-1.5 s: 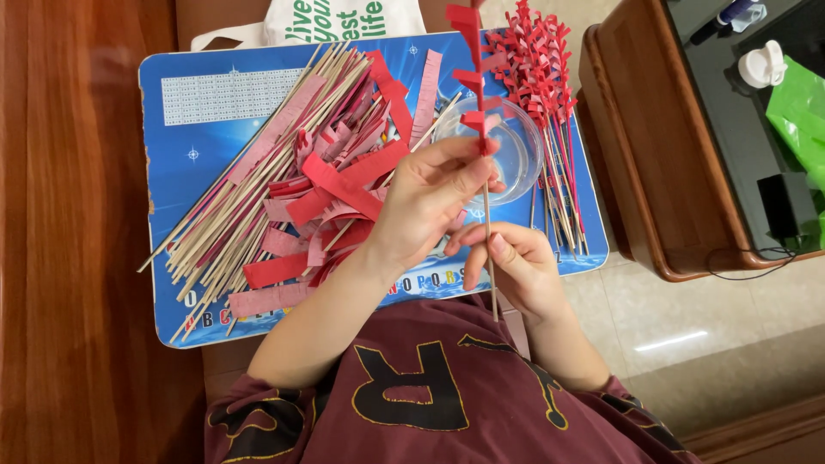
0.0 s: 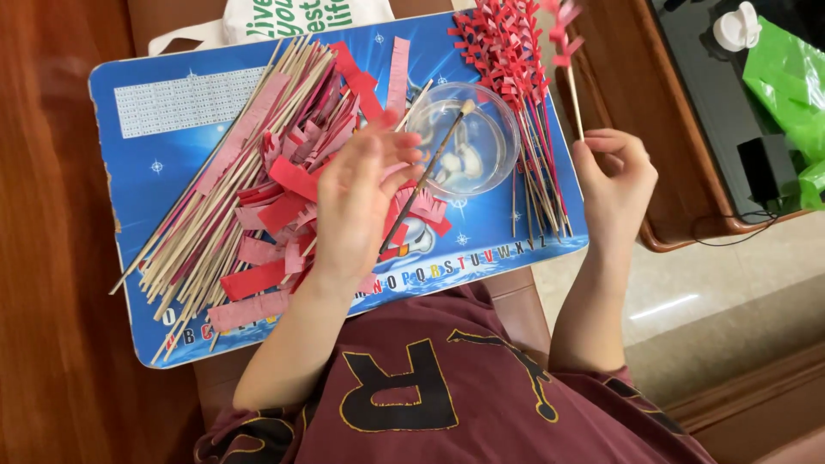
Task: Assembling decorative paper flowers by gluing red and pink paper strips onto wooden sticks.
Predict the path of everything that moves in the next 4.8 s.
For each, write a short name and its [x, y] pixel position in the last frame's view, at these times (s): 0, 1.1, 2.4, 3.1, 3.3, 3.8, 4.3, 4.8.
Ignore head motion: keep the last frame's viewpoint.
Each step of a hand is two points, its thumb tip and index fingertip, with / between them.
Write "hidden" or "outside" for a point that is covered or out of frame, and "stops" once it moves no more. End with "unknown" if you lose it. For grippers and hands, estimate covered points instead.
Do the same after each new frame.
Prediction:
finished red paper flower on a stick: [570, 71] [529, 113] hidden hidden hidden hidden hidden hidden
thin wooden stick: hidden hidden [228, 137] [609, 319] [607, 261] [603, 150] [593, 146] [603, 181]
left hand: [371, 144]/[396, 116] [253, 103]/[255, 98] [241, 111]/[243, 104] [525, 289]/[545, 271] [535, 320]/[589, 303] [281, 93]/[276, 88] [303, 127]/[296, 114] [272, 168]/[262, 157]
right hand: [581, 143]/[588, 142] [547, 153]/[547, 146] [526, 156]/[527, 147] [488, 211]/[466, 180] [509, 202]/[495, 184] [518, 127]/[507, 125] [542, 122]/[526, 124] [563, 168]/[546, 165]

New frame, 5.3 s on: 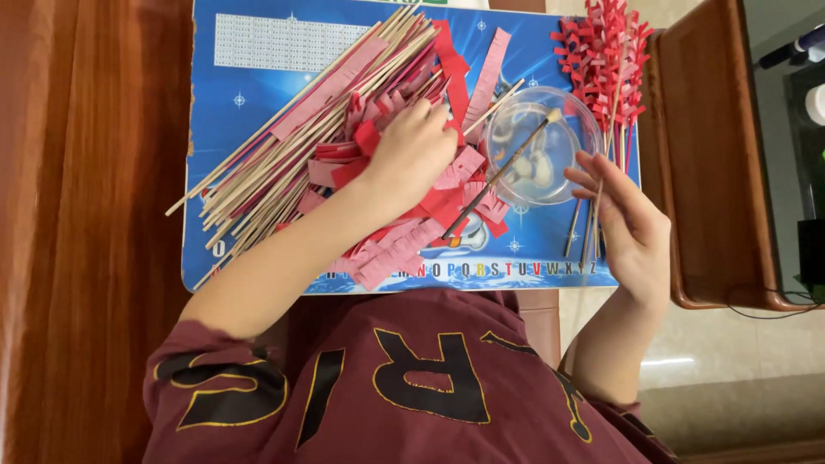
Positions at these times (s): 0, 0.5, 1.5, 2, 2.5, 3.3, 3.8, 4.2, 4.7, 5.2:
thin wooden stick: [603, 174] [632, 168] [614, 153] [573, 159] [559, 159] [562, 160] [560, 160] [556, 162] stops
pink and red fringed paper strip: [407, 161] [417, 171] [485, 89] [530, 76] [564, 76] [553, 79] [576, 78] [594, 72] [593, 88] [588, 83]
left hand: [439, 148]/[440, 145] [434, 126]/[431, 125] [520, 0]/outside [544, 11]/outside [557, 18]/[565, 0] [548, 21]/[562, 7] [552, 29]/[562, 2] [551, 34]/[566, 11] [555, 42]/[567, 14] [558, 51]/[566, 27]
right hand: [606, 190]/[602, 154] [640, 182]/[626, 158] [604, 200]/[605, 166] [568, 211]/[567, 177] [559, 210]/[559, 179] [555, 213]/[554, 181] [556, 211]/[556, 180] [552, 213]/[553, 182] [552, 221]/[552, 189] [550, 221]/[555, 189]

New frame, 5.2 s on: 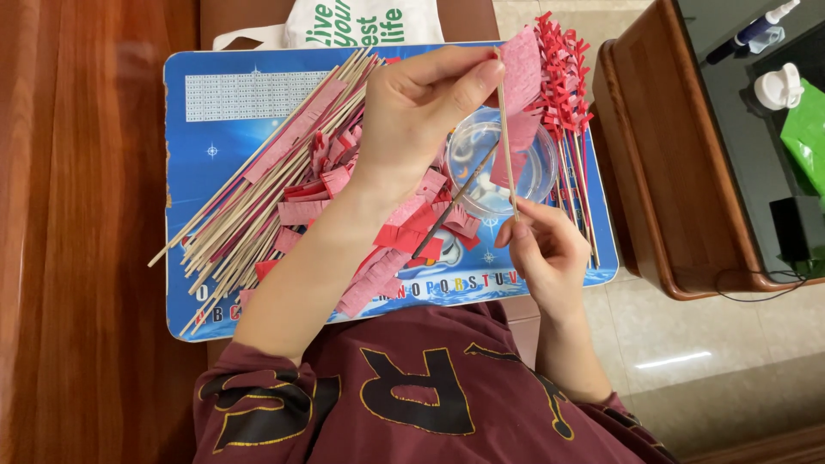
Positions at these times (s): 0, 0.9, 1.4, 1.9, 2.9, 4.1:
pink and red fringed paper strip: [521, 103] [512, 109] [510, 110] [511, 111] [510, 107] [521, 131]
left hand: [490, 78]/[495, 57] [476, 72]/[484, 53] [474, 72]/[486, 55] [476, 66]/[490, 55] [473, 68]/[495, 61] [494, 94]/[508, 74]
right hand: [518, 230]/[518, 199] [514, 221]/[517, 204] [513, 220]/[519, 205] [517, 213]/[522, 200] [513, 215]/[510, 200] [550, 227]/[531, 237]

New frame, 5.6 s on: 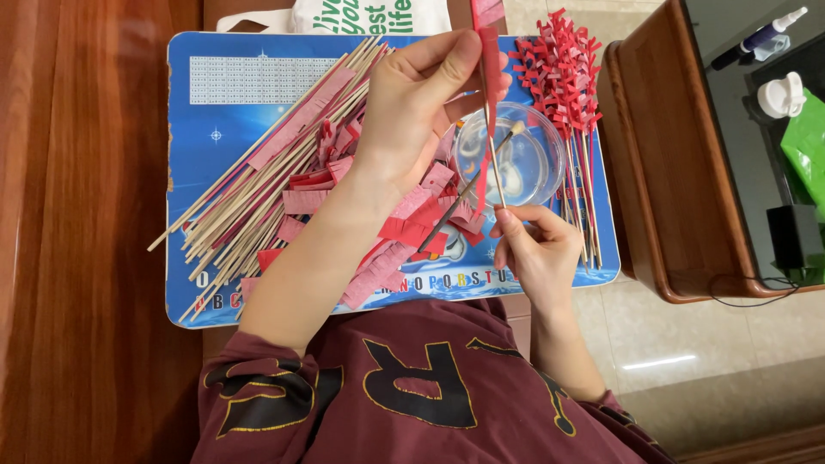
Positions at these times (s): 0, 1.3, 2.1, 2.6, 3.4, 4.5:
thin wooden stick: [496, 174] [508, 170] [504, 165] [504, 160] [513, 162] [509, 157]
pink and red fringed paper strip: [491, 97] [523, 106] [516, 101] [516, 99] [529, 102] [523, 91]
left hand: [465, 46]/[493, 51] [501, 88]/[530, 82] [494, 77]/[521, 78] [493, 82]/[521, 81] [508, 98]/[540, 96] [505, 90]/[516, 84]
right hand: [504, 214]/[500, 214] [513, 212]/[492, 221] [506, 213]/[504, 212] [508, 212]/[500, 214] [522, 212]/[498, 216] [512, 205]/[516, 189]

